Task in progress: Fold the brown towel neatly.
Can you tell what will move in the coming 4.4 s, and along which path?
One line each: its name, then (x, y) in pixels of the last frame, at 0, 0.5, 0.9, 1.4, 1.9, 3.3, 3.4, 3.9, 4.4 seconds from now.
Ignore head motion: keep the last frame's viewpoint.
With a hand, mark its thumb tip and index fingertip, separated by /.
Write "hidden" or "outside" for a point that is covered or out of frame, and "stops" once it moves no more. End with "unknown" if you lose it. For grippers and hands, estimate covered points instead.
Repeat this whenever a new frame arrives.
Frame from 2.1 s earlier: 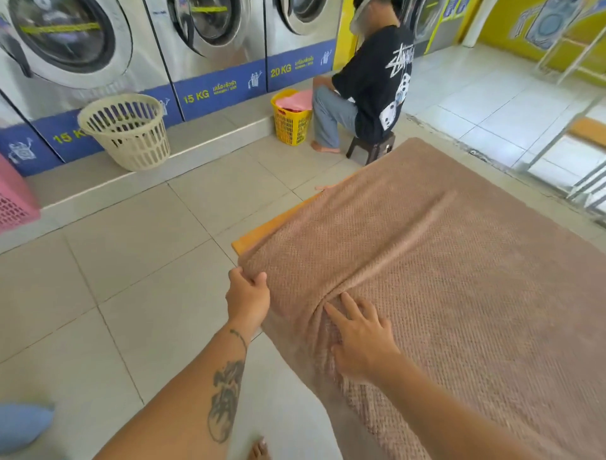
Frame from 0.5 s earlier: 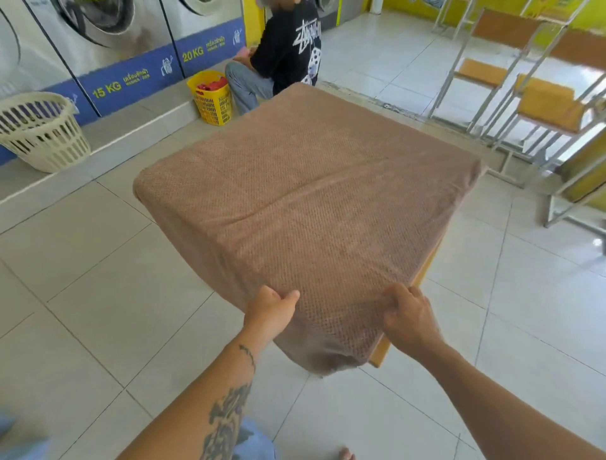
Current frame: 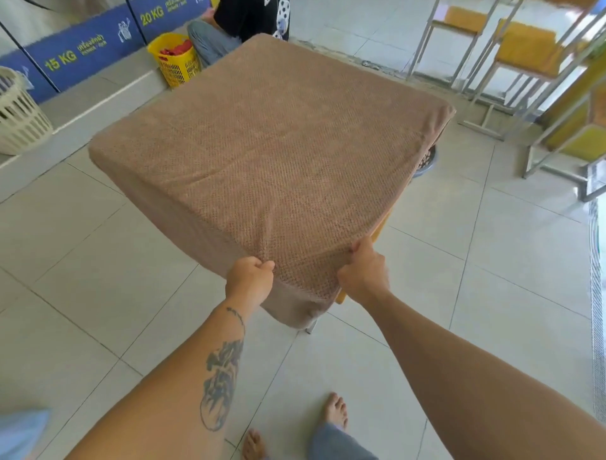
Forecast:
brown towel: (275, 156) (280, 159) (284, 161) (284, 161) (266, 152) (285, 156) (286, 158) (286, 154) (310, 142)
left hand: (269, 261)/(265, 280) (255, 285)/(259, 296) (200, 218)/(208, 225) (97, 147)/(99, 146) (80, 162)/(82, 159) (286, 293)/(287, 286) (318, 309)/(312, 294) (309, 303)/(310, 307) (284, 260)/(291, 257)
right hand: (353, 272)/(353, 256) (327, 276)/(316, 264) (277, 230)/(267, 213) (165, 167)/(168, 154) (137, 161)/(133, 164) (320, 269)/(298, 258) (328, 284)/(303, 263) (339, 266)/(327, 268) (315, 262)/(300, 243)

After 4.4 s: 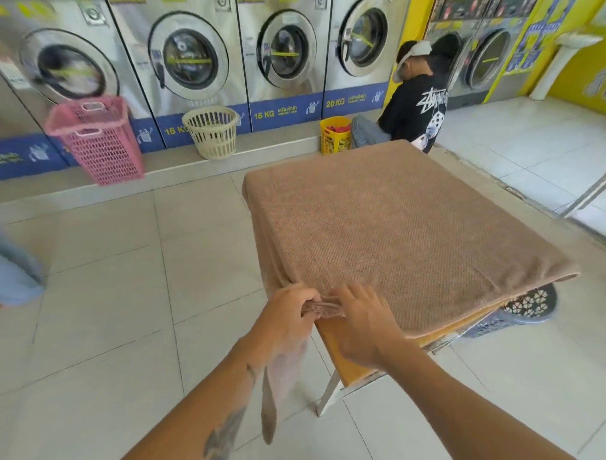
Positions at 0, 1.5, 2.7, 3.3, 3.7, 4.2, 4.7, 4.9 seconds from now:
brown towel: (393, 232) (394, 216) (400, 210) (418, 203) (424, 210) (421, 210) (398, 213) (405, 211)
left hand: (315, 309)/(322, 310) (288, 224)/(291, 229) (295, 193)/(308, 195) (351, 192)/(349, 196) (343, 194)/(348, 204) (346, 192)/(344, 195) (284, 216)/(283, 221) (275, 179)/(277, 178)
right hand: (338, 325)/(335, 305) (316, 240)/(321, 237) (392, 189)/(385, 193) (398, 159)/(398, 165) (423, 188)/(415, 188) (377, 183)/(387, 189) (516, 163)/(523, 175) (519, 184)/(522, 193)

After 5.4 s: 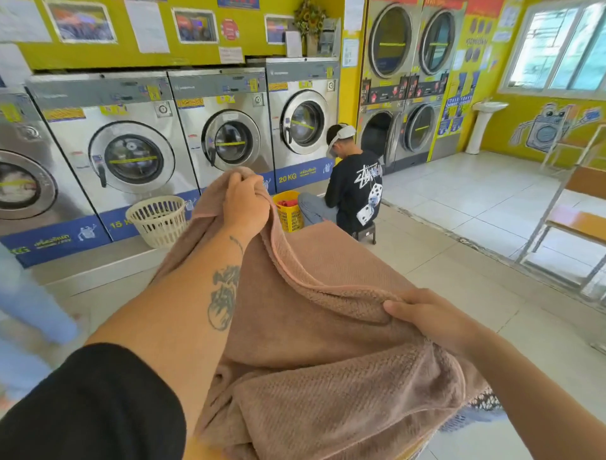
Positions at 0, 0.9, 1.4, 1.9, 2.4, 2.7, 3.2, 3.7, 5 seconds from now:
brown towel: (312, 337) (340, 327) (334, 324) (257, 301) (234, 292) (242, 291) (248, 306) (302, 334) (311, 373)
left hand: (251, 193)/(258, 179) (334, 256)/(333, 239) (242, 287)/(253, 285) (138, 295)/(149, 286) (149, 280)/(163, 277) (172, 244)/(178, 246) (185, 267)/(194, 267) (272, 396)/(279, 397) outside
right hand: (383, 306)/(386, 326) (449, 317)/(446, 308) (340, 299)/(330, 288) (196, 292)/(196, 282) (196, 272)/(192, 279) (229, 252)/(231, 250) (244, 258)/(241, 259) (367, 403)/(346, 368) outside/(383, 428)

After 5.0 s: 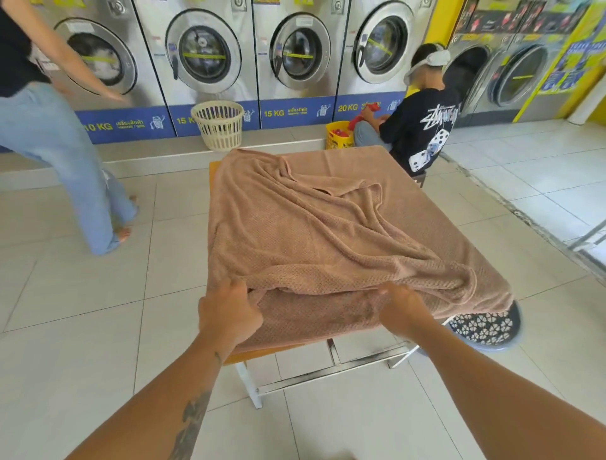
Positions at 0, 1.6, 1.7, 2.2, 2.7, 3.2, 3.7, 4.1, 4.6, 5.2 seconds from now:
brown towel: (331, 242) (362, 239) (358, 242) (356, 248) (356, 248) (338, 220) (341, 199) (343, 196) (332, 209) (335, 235)
left hand: (251, 300)/(245, 295) (446, 260)/(446, 265) (453, 282)/(453, 286) (458, 258)/(459, 267) (387, 182)/(392, 183) (357, 190)/(349, 172) (354, 124)/(356, 125) (361, 125)/(363, 128) (368, 144)/(372, 139) (351, 167)/(361, 165)
right hand: (386, 314)/(378, 292) (516, 237)/(517, 241) (515, 249)/(517, 251) (517, 239)/(504, 244) (412, 183)/(413, 183) (382, 155)/(376, 157) (399, 132)/(397, 128) (411, 138)/(410, 141) (404, 156)/(403, 155) (406, 165)/(399, 164)

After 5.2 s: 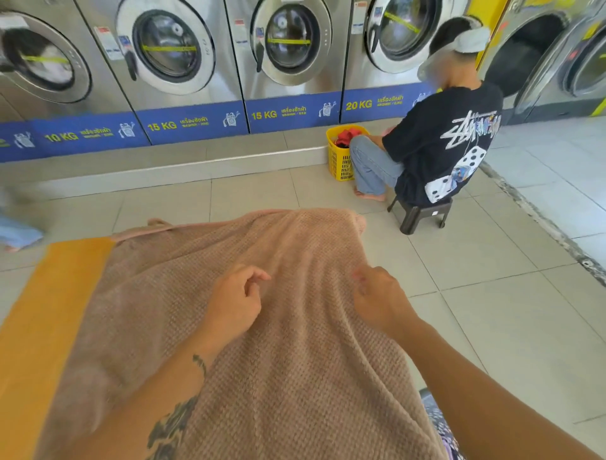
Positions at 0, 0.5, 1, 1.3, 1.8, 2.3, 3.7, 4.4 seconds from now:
brown towel: (246, 346) (246, 346) (272, 421) outside outside outside (92, 372) (57, 375)
left hand: (252, 284)/(270, 281) outside outside outside outside outside (88, 241)/(94, 245) (55, 247)/(51, 242)
right hand: (357, 288)/(350, 275) (271, 453)/(262, 414) outside outside outside outside (59, 313)/(54, 305) (59, 304)/(63, 308)

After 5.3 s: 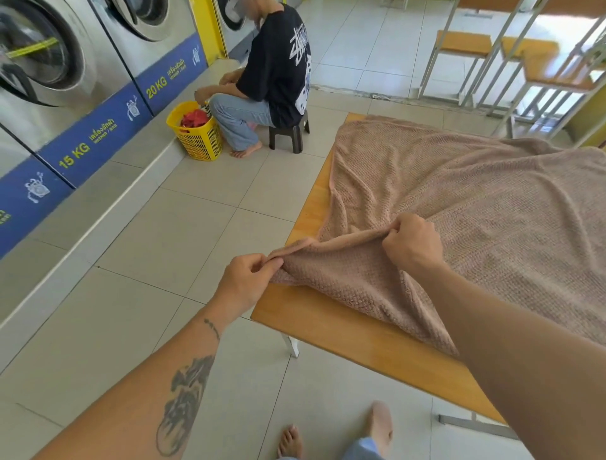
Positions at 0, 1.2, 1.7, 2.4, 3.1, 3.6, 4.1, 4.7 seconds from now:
brown towel: (464, 228) (469, 238) (448, 233) (471, 251) (508, 257) (518, 248) (484, 237) (555, 256)
left hand: (282, 260)/(270, 279) (272, 272)/(271, 282) (266, 281)/(264, 287) (271, 285)/(267, 267) (454, 327)/(462, 322) (476, 282)/(477, 287) (490, 276)/(493, 260) outside/(599, 346)
right hand: (398, 237)/(391, 240) (376, 222)/(371, 226) (371, 200)/(369, 193) (508, 392)/(494, 353) (563, 351)/(558, 351) (592, 320)/(581, 324) outside/(599, 296) outside

